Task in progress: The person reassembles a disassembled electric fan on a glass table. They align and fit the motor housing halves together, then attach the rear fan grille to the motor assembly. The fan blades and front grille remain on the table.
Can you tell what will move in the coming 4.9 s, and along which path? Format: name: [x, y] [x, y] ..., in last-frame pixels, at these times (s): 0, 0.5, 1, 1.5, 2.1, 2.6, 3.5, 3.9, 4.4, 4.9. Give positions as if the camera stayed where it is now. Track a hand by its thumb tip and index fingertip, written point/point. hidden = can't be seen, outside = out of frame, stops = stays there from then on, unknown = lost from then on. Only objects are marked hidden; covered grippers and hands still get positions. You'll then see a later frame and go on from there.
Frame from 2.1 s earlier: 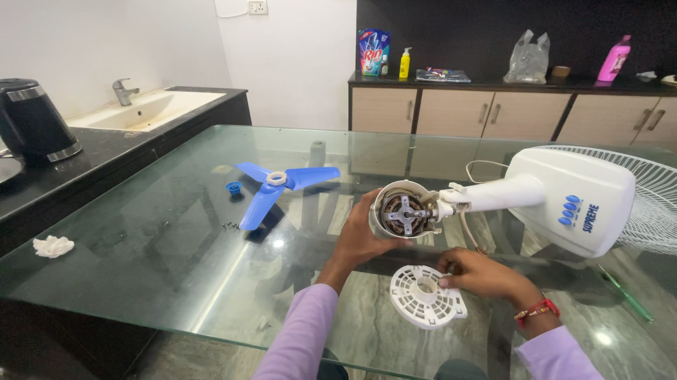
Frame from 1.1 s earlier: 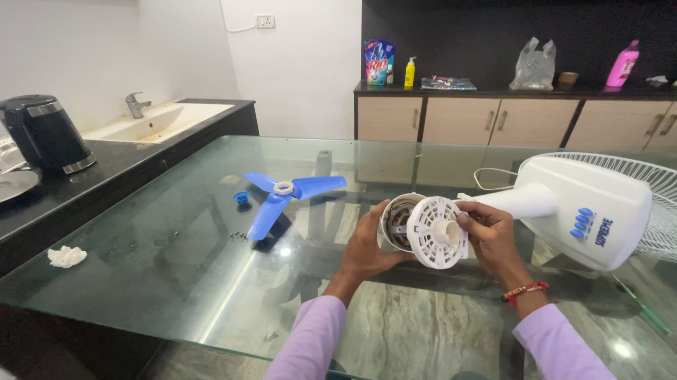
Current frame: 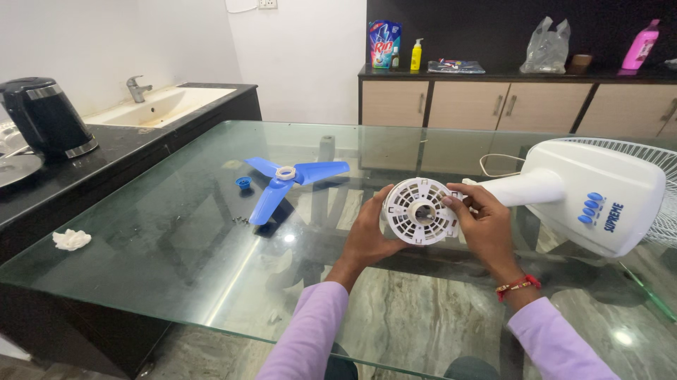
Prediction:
white round vented motor cover: [421, 212] [421, 216] [419, 219] [419, 224] [426, 226] [424, 224] [425, 222] [420, 215] [422, 216] [424, 221]
left hand: [414, 239]/[392, 185] [415, 242]/[393, 187] [415, 242]/[394, 186] [413, 243]/[397, 189] [412, 249]/[393, 191] [415, 252]/[392, 187] [421, 255]/[394, 190] [413, 242]/[389, 188] [418, 261]/[392, 185] [417, 252]/[394, 190]
right hand: [446, 200]/[447, 186] [449, 199]/[452, 192] [447, 198]/[444, 186] [447, 200]/[445, 192] [458, 195]/[457, 195] [459, 191]/[451, 189] [456, 197]/[450, 193] [424, 254]/[441, 185] [424, 255]/[441, 184] [423, 260]/[438, 185]

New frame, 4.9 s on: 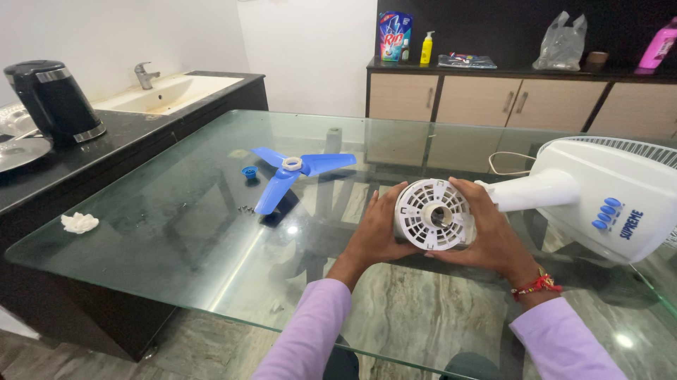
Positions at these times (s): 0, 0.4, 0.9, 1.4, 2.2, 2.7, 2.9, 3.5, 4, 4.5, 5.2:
left hand: [424, 246]/[403, 182] [424, 246]/[404, 183] [424, 248]/[405, 181] [412, 215]/[403, 178] [404, 204]/[405, 182] [407, 210]/[401, 180] [424, 241]/[402, 180] [423, 239]/[408, 178] [425, 246]/[412, 184] [425, 248]/[409, 184] [422, 252]/[408, 189]
right hand: [431, 254]/[450, 179] [430, 255]/[446, 175] [427, 250]/[446, 171] [425, 249]/[446, 169] [424, 247]/[445, 175] [419, 248]/[441, 176] [421, 248]/[442, 177] [422, 248]/[438, 176] stops

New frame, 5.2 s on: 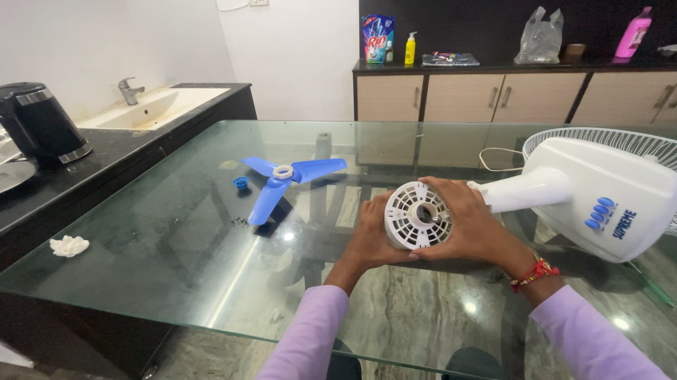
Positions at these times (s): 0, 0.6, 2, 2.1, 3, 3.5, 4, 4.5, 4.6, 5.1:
left hand: [417, 256]/[400, 193] [399, 217]/[399, 191] [395, 207]/[400, 188] [391, 206]/[397, 187] [416, 185]/[417, 194] [414, 181]/[420, 186] [411, 183]/[418, 186] [414, 190]/[420, 188] [412, 195]/[419, 190] [374, 215]/[391, 194]
right hand: [418, 254]/[426, 179] [415, 246]/[423, 174] [417, 246]/[440, 176] [416, 247]/[441, 176] [415, 250]/[441, 177] [414, 252]/[441, 179] [415, 252]/[441, 181] [415, 261]/[439, 187] [416, 264]/[440, 190] [417, 269]/[437, 196]

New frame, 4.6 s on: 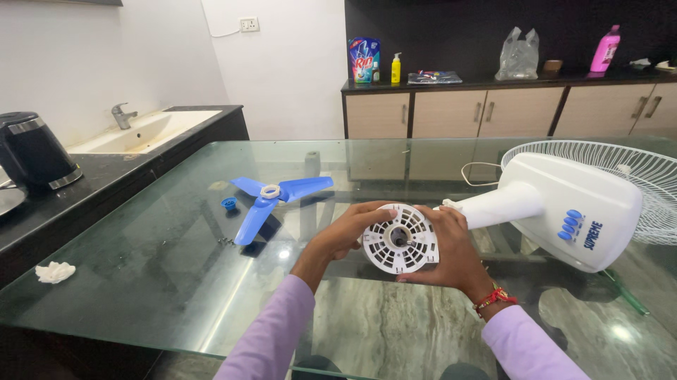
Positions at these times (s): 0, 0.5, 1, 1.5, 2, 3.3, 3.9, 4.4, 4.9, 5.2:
white round vented motor cover: [400, 237] [398, 243] [398, 245] [393, 251] [394, 252] [395, 250] [395, 248] [393, 242] stops
left hand: [391, 214]/[400, 209] [355, 235]/[373, 213] [369, 252]/[366, 218] [364, 254]/[370, 222] [382, 237]/[376, 212] [390, 228]/[390, 215] [389, 225]/[387, 213] [390, 220]/[388, 209] [391, 213]/[390, 204] [390, 212]/[392, 204]
right hand: [398, 282]/[417, 209] [400, 286]/[415, 214] [400, 289]/[415, 214] [397, 290]/[408, 219] [398, 287]/[409, 222] [396, 287]/[408, 222] [397, 283]/[407, 220] [397, 282]/[407, 217] stops

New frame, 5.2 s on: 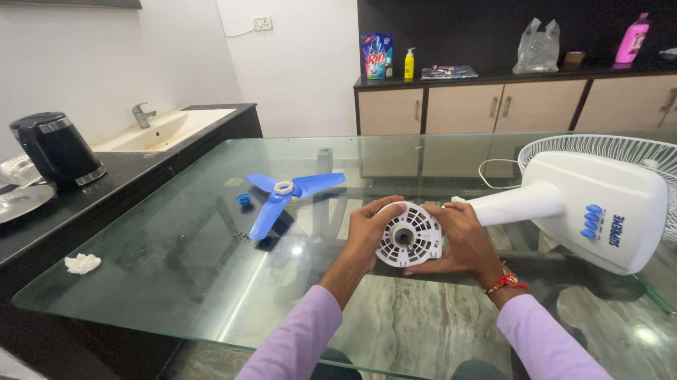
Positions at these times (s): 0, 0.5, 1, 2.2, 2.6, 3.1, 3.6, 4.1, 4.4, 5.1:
white round vented motor cover: [406, 234] [405, 233] [404, 234] [405, 229] [405, 229] [404, 224] [402, 213] [404, 213] [402, 221] [403, 202]
white table fan body with motor: [526, 203] [525, 205] [525, 203] [523, 202] [523, 203] [524, 203] [523, 202] [525, 203] [519, 200] [516, 188]
left hand: [400, 206]/[402, 199] [396, 210]/[400, 201] [391, 214]/[394, 200] [390, 205]/[394, 199] [390, 205]/[394, 200] [389, 200]/[397, 198] [386, 186]/[388, 193] [389, 188]/[390, 201] [385, 192]/[394, 207] [392, 224]/[385, 181]
right hand: [409, 273]/[421, 208] [406, 272]/[420, 207] [407, 274]/[422, 206] [437, 216]/[425, 211] [436, 216]/[425, 215] [436, 219]/[428, 211] [448, 230]/[455, 189] [443, 232]/[446, 196] stops

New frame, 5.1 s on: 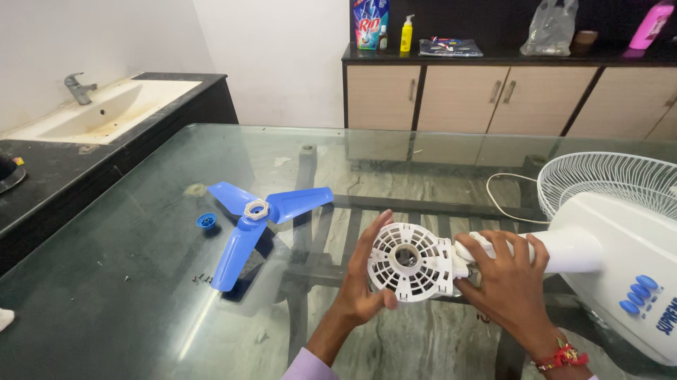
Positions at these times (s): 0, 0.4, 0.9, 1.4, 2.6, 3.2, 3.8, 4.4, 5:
left hand: [395, 301]/[385, 222] [427, 312]/[382, 222] [433, 299]/[378, 217] [432, 304]/[379, 218] [434, 307]/[377, 225] [430, 292]/[380, 221] [432, 291]/[380, 222] [430, 298]/[380, 222] [422, 308]/[396, 236]
right hand: [455, 280]/[461, 237] [462, 279]/[465, 233] [465, 282]/[469, 233] [458, 266]/[461, 224] [408, 285]/[409, 227] [408, 283]/[409, 225] [409, 280]/[408, 225] [433, 270]/[419, 221] [425, 304]/[427, 221]

